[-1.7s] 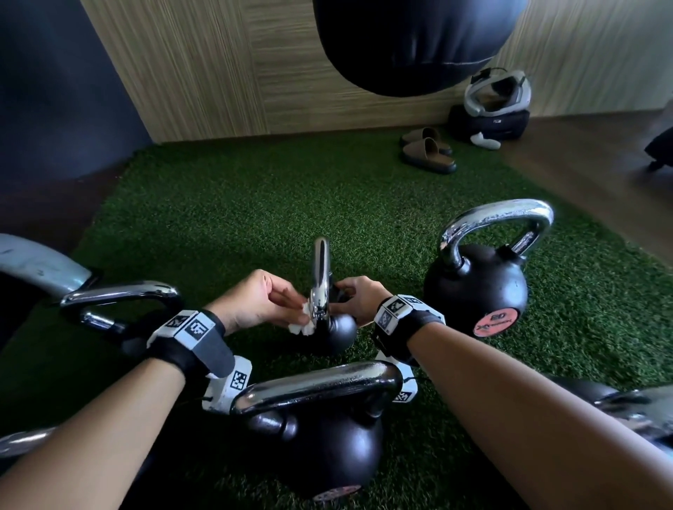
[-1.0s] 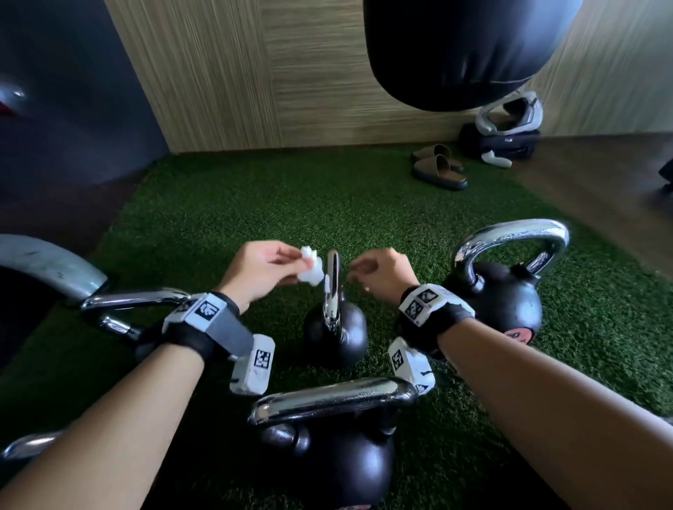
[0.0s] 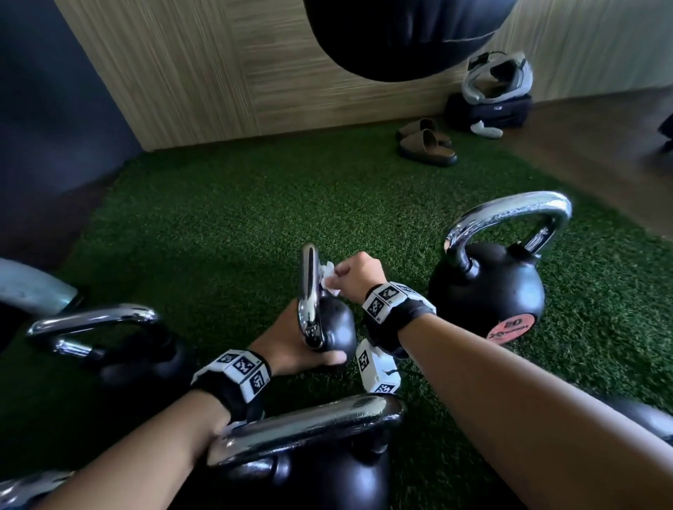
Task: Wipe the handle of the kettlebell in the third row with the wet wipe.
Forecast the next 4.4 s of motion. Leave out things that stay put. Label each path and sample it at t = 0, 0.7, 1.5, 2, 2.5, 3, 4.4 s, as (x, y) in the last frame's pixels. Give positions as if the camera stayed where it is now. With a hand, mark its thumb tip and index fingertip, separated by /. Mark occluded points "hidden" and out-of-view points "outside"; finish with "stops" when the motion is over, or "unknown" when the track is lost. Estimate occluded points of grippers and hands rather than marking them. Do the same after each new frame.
white wet wipe: (329, 277) (324, 254) (318, 266) (320, 307) (315, 310) hidden (323, 276)
left hand: (337, 362)/(338, 320) (334, 355)/(327, 316) (341, 335)/(339, 308) (325, 334)/(330, 325) (324, 350)/(324, 333) (328, 352)/(325, 315) (331, 360)/(328, 344)
right hand: (326, 282)/(333, 287) (321, 253)/(321, 259) (319, 276)/(325, 267) (321, 318)/(325, 306) (318, 319)/(319, 321) (314, 299)/(308, 296) (327, 280)/(326, 273)

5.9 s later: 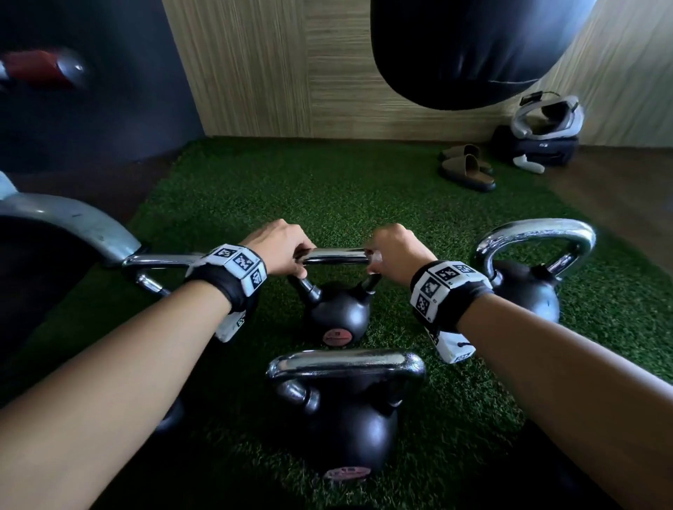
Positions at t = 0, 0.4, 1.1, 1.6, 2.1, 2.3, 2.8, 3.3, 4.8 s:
white wet wipe: hidden (377, 261) (354, 359) (417, 365) (433, 374) (415, 392) (393, 303) (325, 328) (276, 401)
small black kettlebell with chrome handle: (336, 298) (307, 318) stops
black kettlebell with chrome handle and red label: (346, 416) (346, 416) (339, 418) (340, 420) (335, 428) (336, 426) (333, 431) (333, 431) (334, 425)
left hand: (304, 277)/(296, 266) (253, 314)/(287, 294) (335, 454)/(328, 363) (334, 454)/(327, 363) (332, 458)/(335, 365) (333, 460)/(331, 364) (265, 320)/(277, 303) (319, 316)/(338, 311) (272, 405)/(277, 386)
right hand: (372, 264)/(371, 259) (372, 270)/(362, 246) (353, 350)/(341, 350) (417, 357)/(404, 354) (436, 387)/(430, 363) (427, 400)/(412, 378) (395, 315)/(387, 290) (320, 330)/(351, 269) (374, 432)/(372, 379)

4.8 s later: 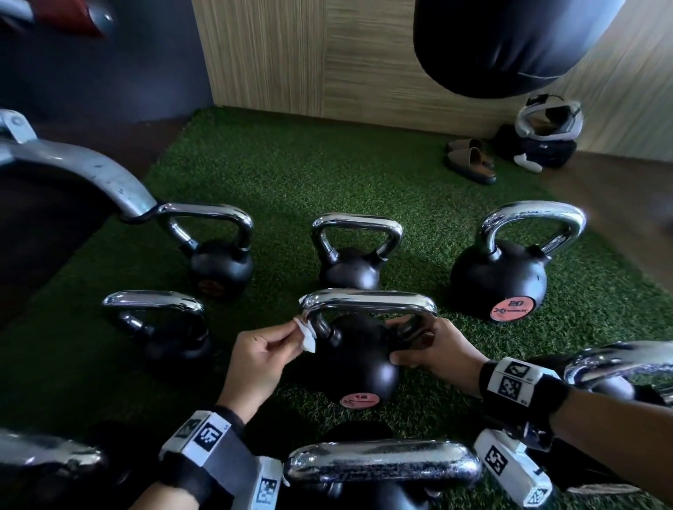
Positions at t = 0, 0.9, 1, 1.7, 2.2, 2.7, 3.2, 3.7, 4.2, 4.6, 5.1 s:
white wet wipe: (305, 333) (348, 289) (347, 287) (355, 255) (356, 285) (362, 353) (350, 365) (333, 251) (353, 261) (390, 295) (377, 268)
black kettlebell with chrome handle and red label: (360, 349) (360, 335) (360, 336) (361, 336) (360, 337) (363, 338) (365, 336) (364, 336) (364, 336) (364, 331) (362, 331)
left hand: (301, 337)/(306, 321) (351, 295)/(348, 282) (347, 303)/(345, 284) (353, 264)/(353, 246) (354, 292)/(354, 289) (366, 358)/(363, 350) (356, 360)/(362, 352) (333, 257)/(321, 250) (334, 276)/(338, 258) (387, 390)/(352, 302) (376, 369)/(356, 314)
right hand: (388, 363)/(386, 324) (392, 352)/(387, 353) (375, 345)/(375, 326) (362, 340)/(362, 312) (365, 340)/(360, 316) (363, 339)/(360, 315) (365, 334)/(362, 313) (362, 273)/(344, 233) (356, 271)/(355, 252) (389, 301)/(391, 291) (367, 282)/(370, 272)

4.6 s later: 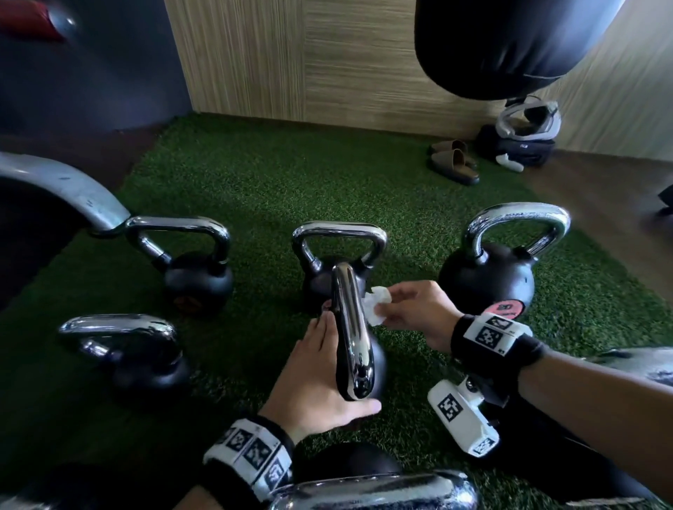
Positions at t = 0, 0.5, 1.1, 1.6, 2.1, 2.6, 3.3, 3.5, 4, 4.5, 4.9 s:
white wet wipe: (375, 305) (361, 278) (358, 257) (345, 277) (334, 326) (326, 322) (343, 306) (353, 296) (361, 269) (365, 266) (368, 259)
black kettlebell with chrome handle and red label: (349, 345) (347, 345) (344, 340) (337, 335) (333, 332) (338, 336) (338, 338) (340, 337) (339, 337) (339, 339) (342, 344)
left hand: (375, 408)/(336, 314) (363, 386)/(340, 327) (360, 373)/(348, 316) (354, 363)/(350, 332) (346, 357)/(353, 309) (350, 366)/(346, 344) (350, 373)/(358, 330) (354, 374)/(359, 329) (355, 375)/(339, 346) (360, 384)/(352, 316) (356, 389)/(347, 317)
right hand: (375, 312)/(377, 301) (351, 293)/(354, 282) (359, 260)/(359, 251) (342, 289)/(347, 279) (331, 340)/(339, 326) (341, 320)/(331, 324) (345, 305)/(328, 303) (352, 292)/(338, 291) (359, 278)/(352, 275) (352, 277)/(362, 274) (348, 282)/(355, 292)

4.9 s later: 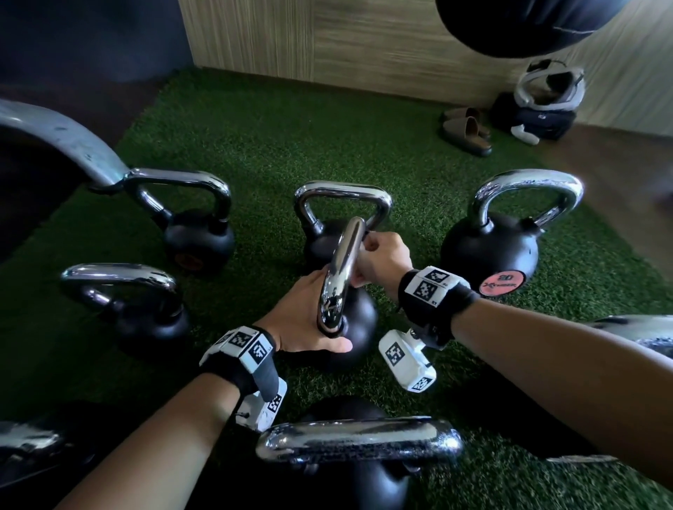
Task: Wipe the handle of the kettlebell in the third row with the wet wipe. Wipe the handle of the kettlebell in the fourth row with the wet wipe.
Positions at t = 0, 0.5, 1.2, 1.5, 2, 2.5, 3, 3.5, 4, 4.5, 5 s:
white wet wipe: (370, 221) (374, 212) (389, 241) (399, 251) (413, 311) (402, 418) (411, 436) (461, 444) (464, 436) (491, 502) (408, 462)
black kettlebell with worn chrome handle: (354, 461) (354, 461) (354, 461) (354, 461) (354, 461) (347, 463) (349, 487) outside outside outside outside
left hand: (351, 347)/(346, 278) (323, 331)/(341, 299) (313, 297)/(338, 259) (307, 284)/(343, 241) (248, 354)/(300, 330) outside/(308, 448) outside/(322, 489) outside/(328, 479) outside/(350, 433) (256, 407)/(286, 379) outside/(447, 440)
right hand: (349, 244)/(356, 254) (379, 223)/(373, 210) (392, 263)/(373, 238) (396, 281)/(398, 254) (426, 321)/(412, 328) (419, 445)/(408, 434) (441, 453)/(403, 425) (479, 456)/(468, 473) (443, 460)/(461, 458) outside/(493, 506) (392, 449)/(471, 425)

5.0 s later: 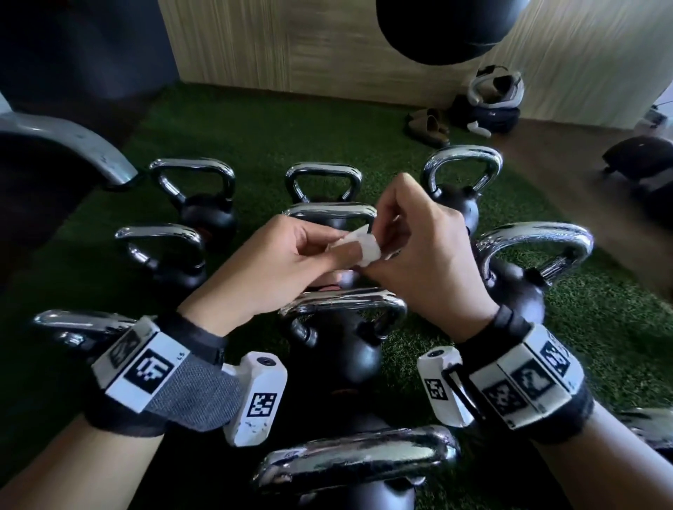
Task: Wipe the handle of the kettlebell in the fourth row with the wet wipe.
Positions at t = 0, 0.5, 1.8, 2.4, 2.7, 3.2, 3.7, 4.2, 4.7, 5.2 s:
white wet wipe: (357, 247) (359, 301) (290, 338) (326, 288) (326, 296) (322, 268) (331, 292) (335, 367) (337, 380) (325, 291)
black kettlebell with worn chrome handle: (340, 341) (349, 335) (341, 340) (340, 329) stops
left hand: (372, 250)/(377, 244) (354, 301)/(365, 287) (291, 350)/(287, 329) (323, 289)/(321, 282) (327, 293)/(331, 290) (332, 264)/(330, 253) (334, 294)/(334, 284) (340, 360)/(335, 350) (342, 368)/(341, 361) (323, 293)/(320, 280)
right hand: (352, 250)/(385, 229) (369, 357)/(375, 324) (366, 348)/(370, 322) (383, 366)/(363, 360) (343, 335)/(346, 306) (343, 334)/(346, 302) (343, 336)/(345, 305) (348, 335)/(348, 305) (345, 335)/(347, 307) (339, 291)/(332, 265)

